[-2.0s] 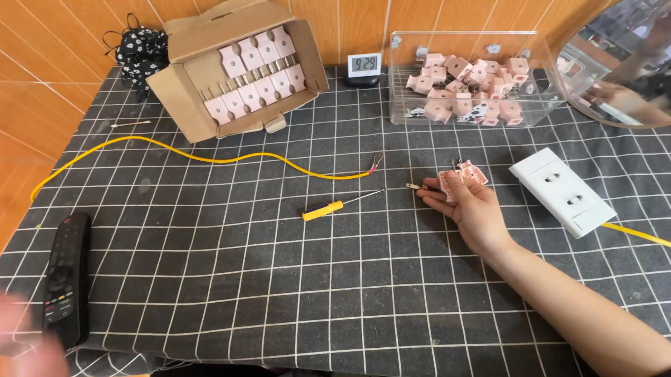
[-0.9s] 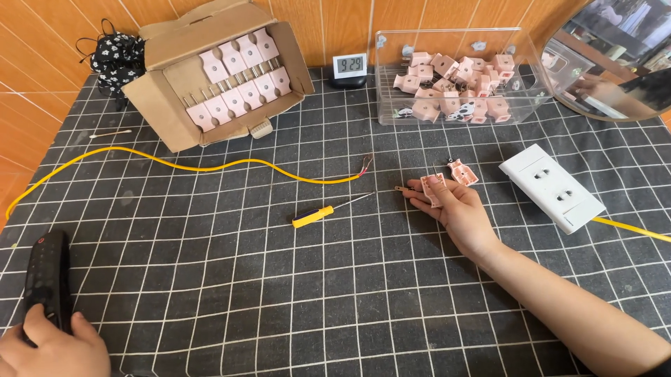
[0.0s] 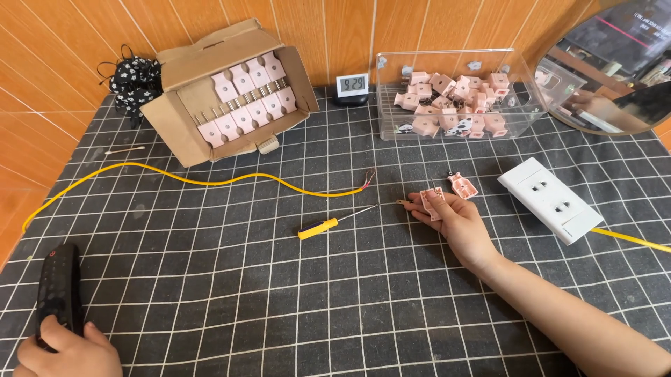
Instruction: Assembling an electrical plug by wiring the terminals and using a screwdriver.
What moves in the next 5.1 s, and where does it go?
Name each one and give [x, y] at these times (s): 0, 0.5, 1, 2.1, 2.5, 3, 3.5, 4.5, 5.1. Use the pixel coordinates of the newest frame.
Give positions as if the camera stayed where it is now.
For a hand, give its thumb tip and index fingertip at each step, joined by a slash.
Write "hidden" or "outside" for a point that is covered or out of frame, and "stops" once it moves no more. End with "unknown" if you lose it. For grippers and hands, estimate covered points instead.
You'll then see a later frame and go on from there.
pink plug body with prongs: [433, 203] [432, 203] [431, 204] [432, 204] [437, 202] [426, 218] [414, 221] [429, 204] [432, 201]
yellow screwdriver: [330, 223] [330, 223] [330, 223] [330, 223] [330, 223] [330, 223] [330, 223] [361, 207] [374, 204]
metal plug prong: [402, 202] [402, 203] [403, 204] [402, 204] [402, 204] [394, 223] [387, 223] hidden hidden
left hand: [88, 329]/[49, 323] [89, 326]/[49, 322] [92, 325]/[56, 304] [85, 325]/[50, 312] [166, 267]/[107, 241] [384, 222]/[388, 216] [375, 225]/[382, 216] [337, 228]/[351, 202] [366, 216]/[367, 201]
right hand: [431, 192]/[413, 200] [430, 193]/[413, 199] [430, 193]/[412, 200] [430, 193]/[412, 200] [435, 192]/[418, 198] [428, 203]/[405, 218] [413, 209]/[397, 226] [422, 200]/[412, 220] [429, 196]/[419, 213]

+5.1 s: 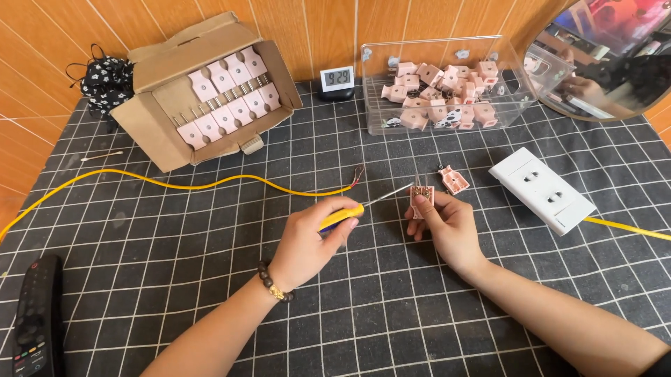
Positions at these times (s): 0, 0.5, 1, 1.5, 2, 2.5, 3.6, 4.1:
pink plug body with prongs: [421, 200] [418, 204] [412, 207] [410, 209] [410, 209] [436, 179] [401, 234] [404, 226]
pink plug cover half: [453, 180] [453, 180] [453, 180] [453, 180] [453, 180] hidden [384, 236] [371, 225]
yellow screwdriver: [355, 212] [357, 220] [360, 219] [355, 223] [358, 225] [347, 212] [354, 197] [354, 197]
left hand: [353, 219]/[353, 203] [354, 220]/[360, 215] [360, 230]/[363, 204] [356, 229]/[362, 221] [356, 230]/[364, 224] [348, 219]/[352, 205] [375, 245]/[377, 232] [367, 234]/[367, 228]
right hand: [418, 195]/[409, 213] [413, 198]/[406, 217] [408, 206]/[403, 225] [404, 207]/[403, 228] [405, 206]/[403, 227] [427, 184]/[427, 193] [393, 234]/[382, 249] [404, 218]/[383, 228]

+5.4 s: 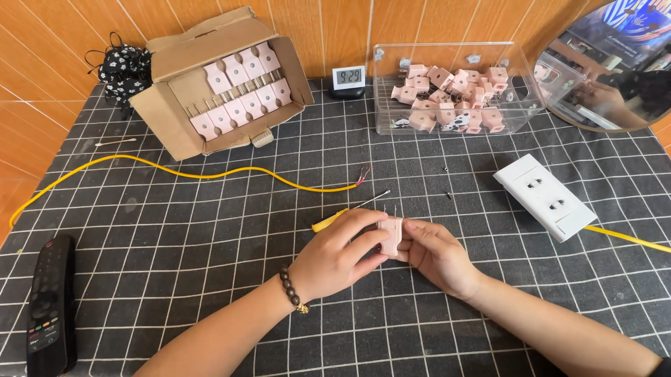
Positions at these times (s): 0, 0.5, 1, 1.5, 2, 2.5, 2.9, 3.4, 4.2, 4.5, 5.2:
pink plug body with prongs: [394, 237] [417, 202] [434, 181] [398, 234] [420, 215] [449, 211] [437, 218] [400, 216] [386, 229] [372, 219] [376, 225]
left hand: [386, 251]/[392, 237] [380, 248]/[394, 221] [345, 234]/[362, 220] [338, 226]/[358, 212] [349, 230]/[364, 215] [392, 262]/[409, 240] [377, 258]/[387, 253] [375, 251]/[381, 246] [380, 238]/[379, 230] [372, 228]/[356, 205] [374, 231]/[361, 206]
right hand: [408, 223]/[378, 221] [409, 213]/[401, 200] [431, 189]/[429, 180] [398, 243]/[387, 228] [419, 223]/[413, 213] [450, 211]/[431, 200] [438, 217]/[420, 210] [394, 216]/[391, 208] [381, 246]/[380, 228] [382, 249]/[383, 224] [390, 228]/[390, 226]

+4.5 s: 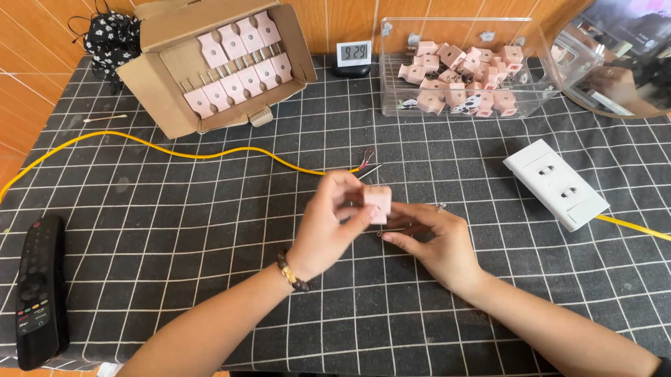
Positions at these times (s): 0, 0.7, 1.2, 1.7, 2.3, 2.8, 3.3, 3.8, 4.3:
pink plug body with prongs: [377, 203] [382, 210] [387, 219] [398, 208] [395, 208] [402, 201] [425, 182] stops
yellow screwdriver: [366, 175] [366, 175] [366, 175] [366, 175] [366, 175] [366, 175] [346, 187] [370, 184] [369, 204]
left hand: [376, 213]/[360, 189] [379, 216]/[366, 190] [383, 227]/[378, 190] [312, 221]/[308, 193] [70, 286]/[41, 273] [88, 272]/[30, 255] [330, 215]/[335, 192] [350, 187]/[364, 167] [357, 206]/[364, 201]
right hand: [386, 235]/[388, 209] [394, 214]/[394, 211] [400, 208]/[381, 216] [393, 224]/[392, 207] [397, 222]/[392, 202] [402, 216]/[397, 196] [418, 193]/[418, 179] stops

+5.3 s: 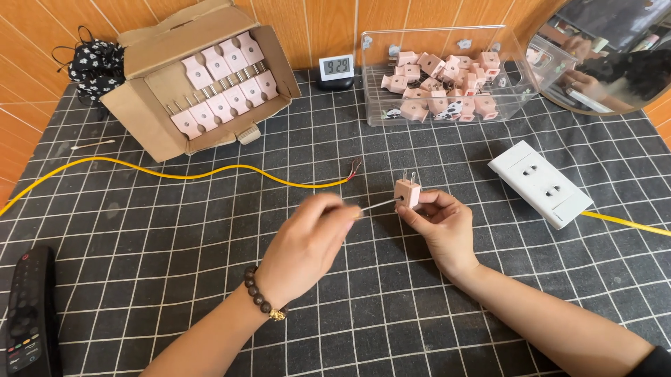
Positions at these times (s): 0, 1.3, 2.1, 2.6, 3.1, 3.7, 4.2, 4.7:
yellow screwdriver: [360, 210] [344, 209] [343, 211] [348, 209] [348, 211] [351, 220] [367, 229] [362, 217]
left hand: [346, 221]/[353, 215] [337, 213]/[348, 210] [338, 210]/[342, 200] [342, 216]/[352, 208] [340, 217]/[352, 211] [349, 229]/[355, 216] [359, 231]/[375, 244] [355, 229]/[359, 216]
right hand: [396, 210]/[407, 201] [395, 210]/[406, 202] [394, 209]/[403, 203] [396, 207]/[403, 202] [396, 207]/[403, 204] [407, 209]/[415, 197] [412, 220]/[423, 199] [403, 214]/[409, 199]

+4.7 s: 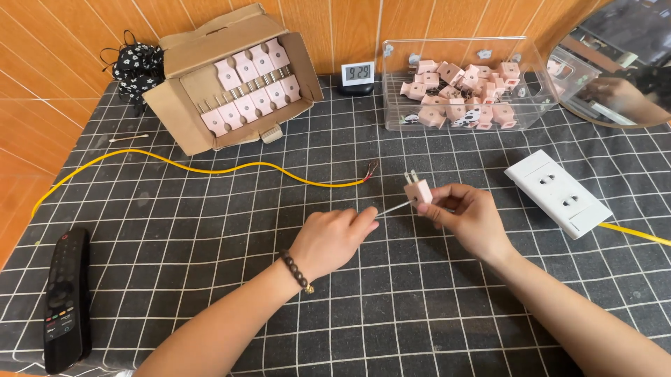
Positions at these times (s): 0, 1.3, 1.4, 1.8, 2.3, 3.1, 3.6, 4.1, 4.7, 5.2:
pink plug body with prongs: [418, 194] hidden hidden hidden [204, 78] [212, 81] stops
yellow screwdriver: [377, 215] [358, 228] stops
left hand: [370, 226]/[375, 214] [218, 91]/[223, 85] [215, 94]/[223, 87] [219, 98]/[229, 92] [231, 90]/[229, 87] [268, 100]/[262, 95] [420, 70]/[422, 74] [415, 76]/[416, 77] [410, 61]/[412, 60] [409, 40]/[404, 41]
right hand: [417, 215]/[424, 201] [395, 249]/[388, 228] [395, 249]/[388, 228] [395, 248]/[387, 231] [394, 246]/[387, 232] [396, 243]/[391, 233] [395, 243]/[386, 236] stops

